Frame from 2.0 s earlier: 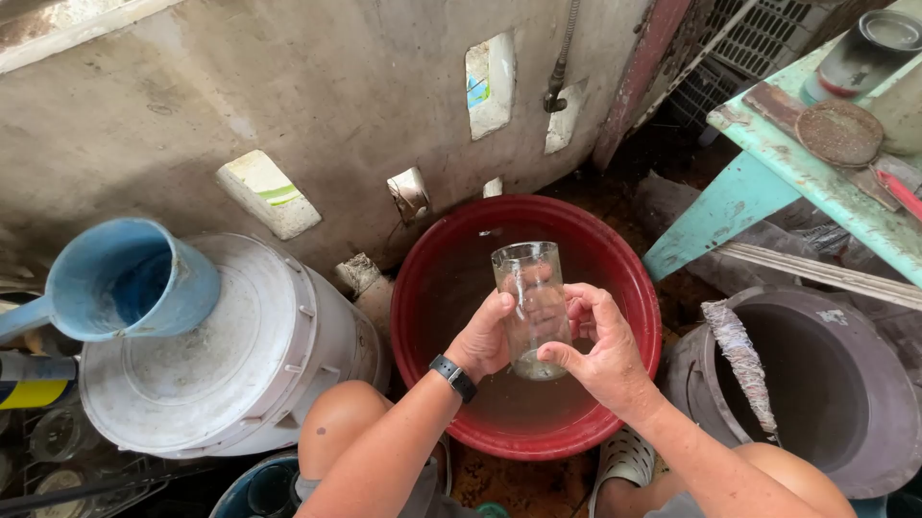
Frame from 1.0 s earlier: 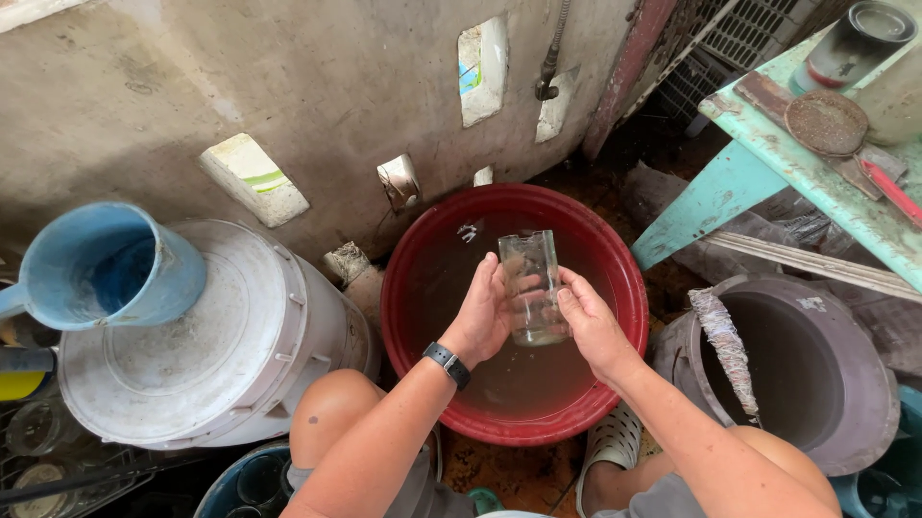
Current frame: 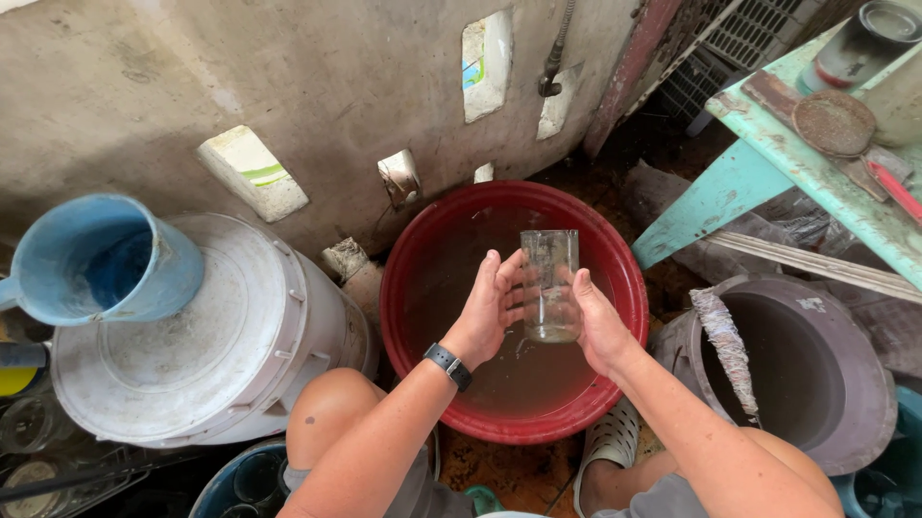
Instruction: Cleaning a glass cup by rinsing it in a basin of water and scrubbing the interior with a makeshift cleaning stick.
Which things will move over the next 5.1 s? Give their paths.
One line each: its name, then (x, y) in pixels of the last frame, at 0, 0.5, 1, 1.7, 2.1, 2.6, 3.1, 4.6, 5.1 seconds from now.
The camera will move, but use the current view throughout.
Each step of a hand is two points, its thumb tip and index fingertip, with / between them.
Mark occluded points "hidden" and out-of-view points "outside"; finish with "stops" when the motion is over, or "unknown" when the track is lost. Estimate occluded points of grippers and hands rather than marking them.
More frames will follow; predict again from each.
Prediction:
clear drinking glass: (550, 285) (567, 278) outside outside outside stops
left hand: (489, 252)/(526, 249) (485, 252)/(513, 240) (483, 246)/(509, 237) (501, 251)/(516, 241) (514, 253)/(523, 242) (510, 258)/(516, 244) (518, 254)/(520, 246) unknown
right hand: (581, 264)/(551, 261) (560, 290)/(572, 255) outside outside outside outside (750, 381)/(780, 342) (688, 360)/(695, 347) (712, 360)/(715, 370)

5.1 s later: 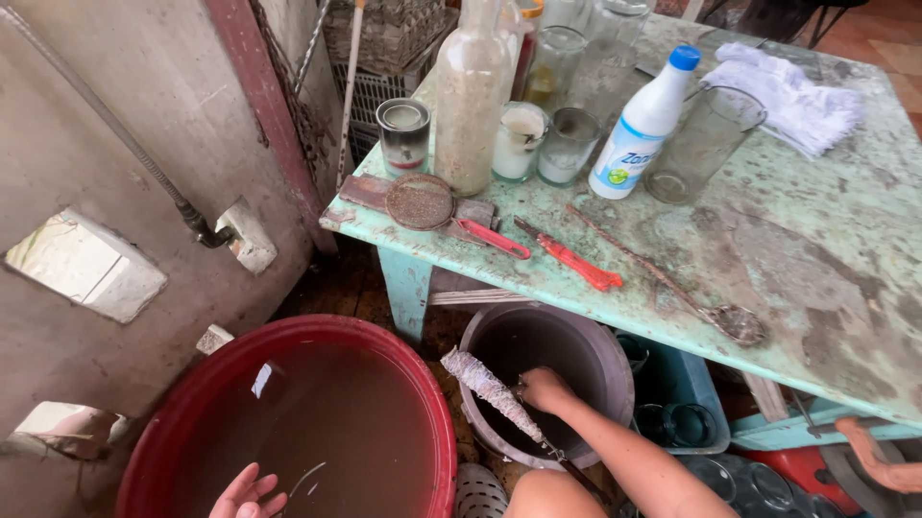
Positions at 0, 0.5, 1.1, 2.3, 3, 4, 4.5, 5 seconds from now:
clear drinking glass: hidden (536, 385) (547, 356) (299, 516) outside hidden hidden (237, 507)
right hand: (514, 390)/(522, 395) (552, 371)/(556, 374) (585, 359)/(567, 366) outside/(331, 504) (583, 225)/(582, 215) (699, 49)/(695, 70) (609, 92)/(602, 65) (632, 64)/(633, 77)

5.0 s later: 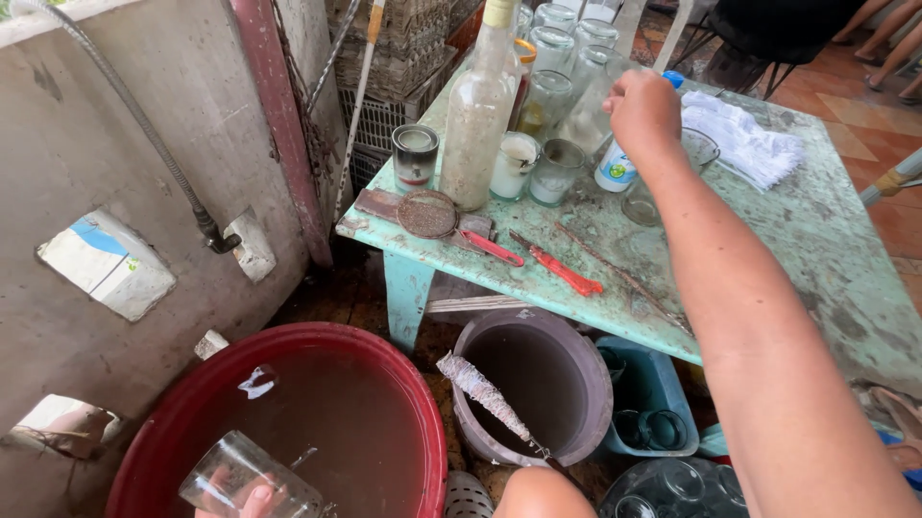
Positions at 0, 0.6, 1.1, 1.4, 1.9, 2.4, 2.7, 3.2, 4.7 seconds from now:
clear drinking glass: (251, 482) (255, 494) (250, 495) (254, 484) (260, 483) (257, 491) (249, 497) (223, 502) (232, 513)
tall cloudy glass: (594, 109) (644, 104) (617, 101) (601, 118) (597, 136) stops
orange-red handled knife: (560, 268) (560, 268) (560, 268) (560, 268) (560, 268) (560, 268) (560, 268) (560, 268) (363, 393)
left hand: (268, 484)/(225, 468) (269, 491)/(225, 474) (267, 493)/(218, 475) (273, 484)/(226, 469) (277, 482)/(233, 468) (245, 482)/(235, 462) (188, 501)/(234, 458) (144, 514)/(214, 468) (175, 512)/(227, 478)
right hand: (615, 96)/(616, 106) (674, 92)/(673, 93) (633, 103)/(635, 107) (615, 117)/(614, 124) (612, 123)/(609, 102) (471, 283)/(469, 279) (364, 452)/(361, 438) (484, 351)/(477, 347) (375, 401)/(357, 383)

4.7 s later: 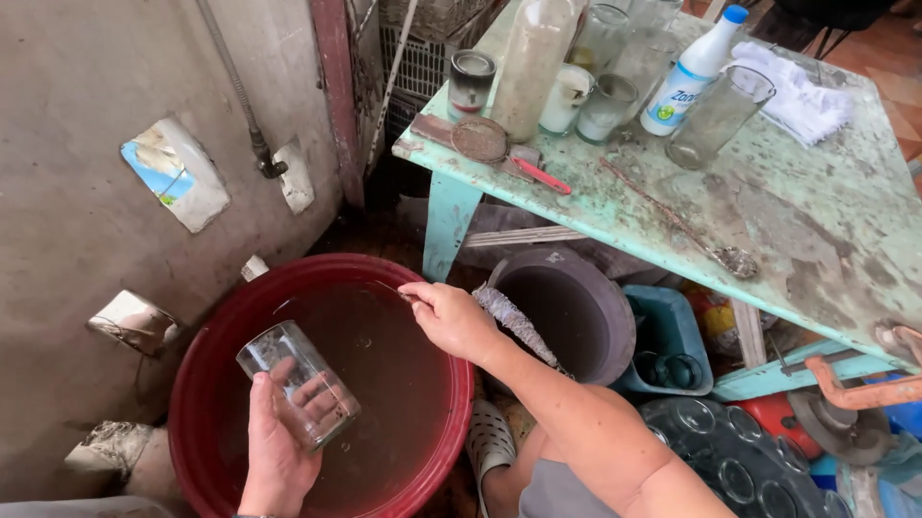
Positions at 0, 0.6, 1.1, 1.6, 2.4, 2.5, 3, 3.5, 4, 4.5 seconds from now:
clear drinking glass: (298, 384) (293, 386) (338, 373) (375, 370) (328, 373) (329, 376) (314, 378) (330, 391) (336, 395) (335, 397)
orange-red handled knife: (409, 296) (378, 295) (389, 290) (400, 286) (377, 310) (367, 325) (336, 430) (349, 331) (348, 330) (348, 349)
left hand: (256, 373)/(291, 359) (258, 372)/(296, 363) (317, 357)/(333, 348) (361, 350)/(367, 346) (296, 357)/(325, 353) (292, 362)/(322, 350) (267, 372)/(299, 349) (282, 380)/(327, 352) (290, 382)/(335, 358) (295, 378)/(339, 358)
right hand: (420, 304)/(402, 290) (398, 306)/(382, 297) (405, 302)/(390, 290) (414, 299)/(398, 290) (397, 328)/(377, 305) (390, 342)/(369, 323) (367, 426)/(340, 432) (374, 346)/(356, 338) (373, 346)/(354, 337) (368, 365)/(344, 357)

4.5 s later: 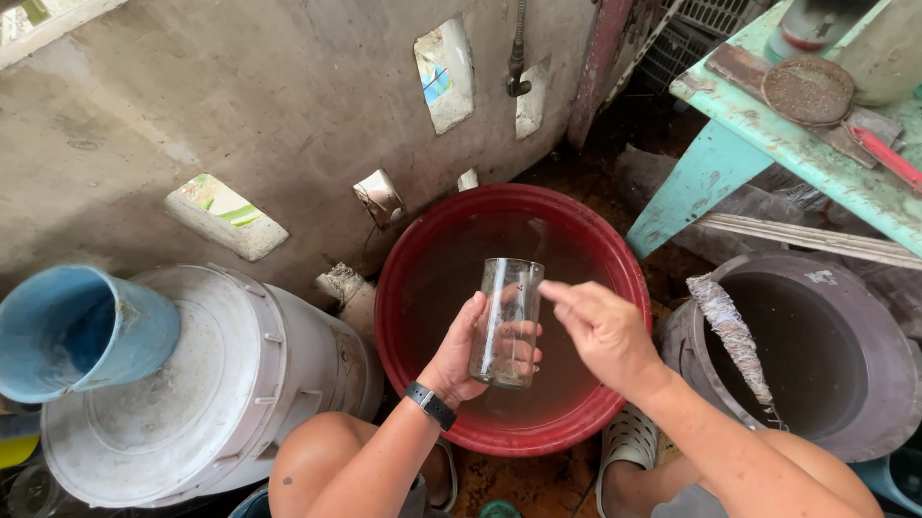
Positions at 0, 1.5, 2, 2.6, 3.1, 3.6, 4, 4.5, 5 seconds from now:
orange-red handled knife: (539, 285) (511, 325) (543, 285) (513, 350) (542, 278) (543, 273) (538, 288) (541, 282) (547, 272)
left hand: (482, 291)/(520, 289) (485, 292)/(513, 282) (487, 293)/(512, 278) (473, 286)/(499, 273) (492, 297)/(506, 273) (490, 296)/(502, 275) (484, 289)/(498, 269) (492, 300)/(502, 275) (498, 302)/(506, 278)
right hand: (551, 308)/(533, 292) (540, 345)/(523, 341) (558, 304)/(542, 287) (541, 355)/(516, 352) (555, 302)/(540, 284) (565, 299)/(545, 284) (563, 311)/(541, 298) (556, 308)/(537, 289) (569, 296)/(552, 280)

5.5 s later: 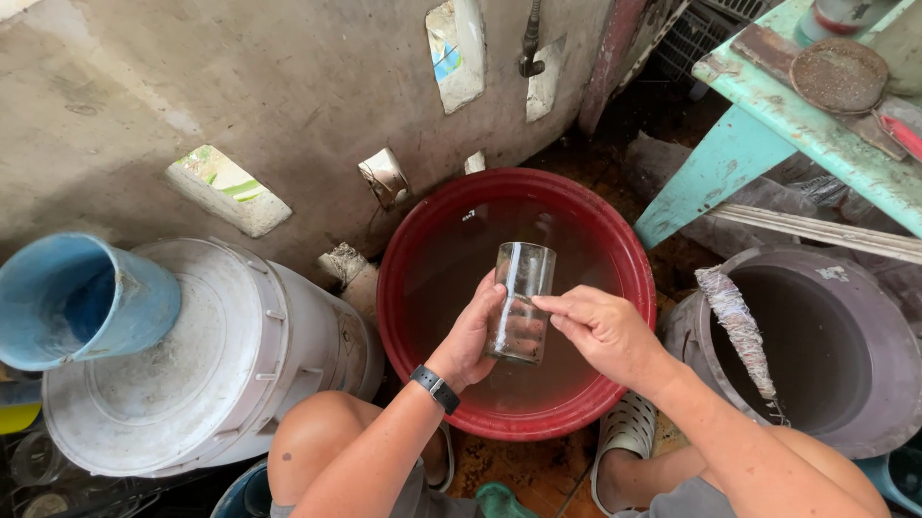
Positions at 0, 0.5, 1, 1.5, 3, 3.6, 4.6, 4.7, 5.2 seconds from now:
orange-red handled knife: (526, 299) (550, 271) (557, 265) (555, 264) (595, 255) (589, 260) (560, 259) (561, 260) (548, 278)
right hand: (554, 315)/(533, 303) (570, 295)/(550, 275) (576, 289)/(559, 269) (577, 287)/(559, 271) (598, 265)/(592, 248) (592, 269)/(587, 250) (581, 279)/(568, 262) (580, 280)/(567, 263) (564, 299)/(550, 282)

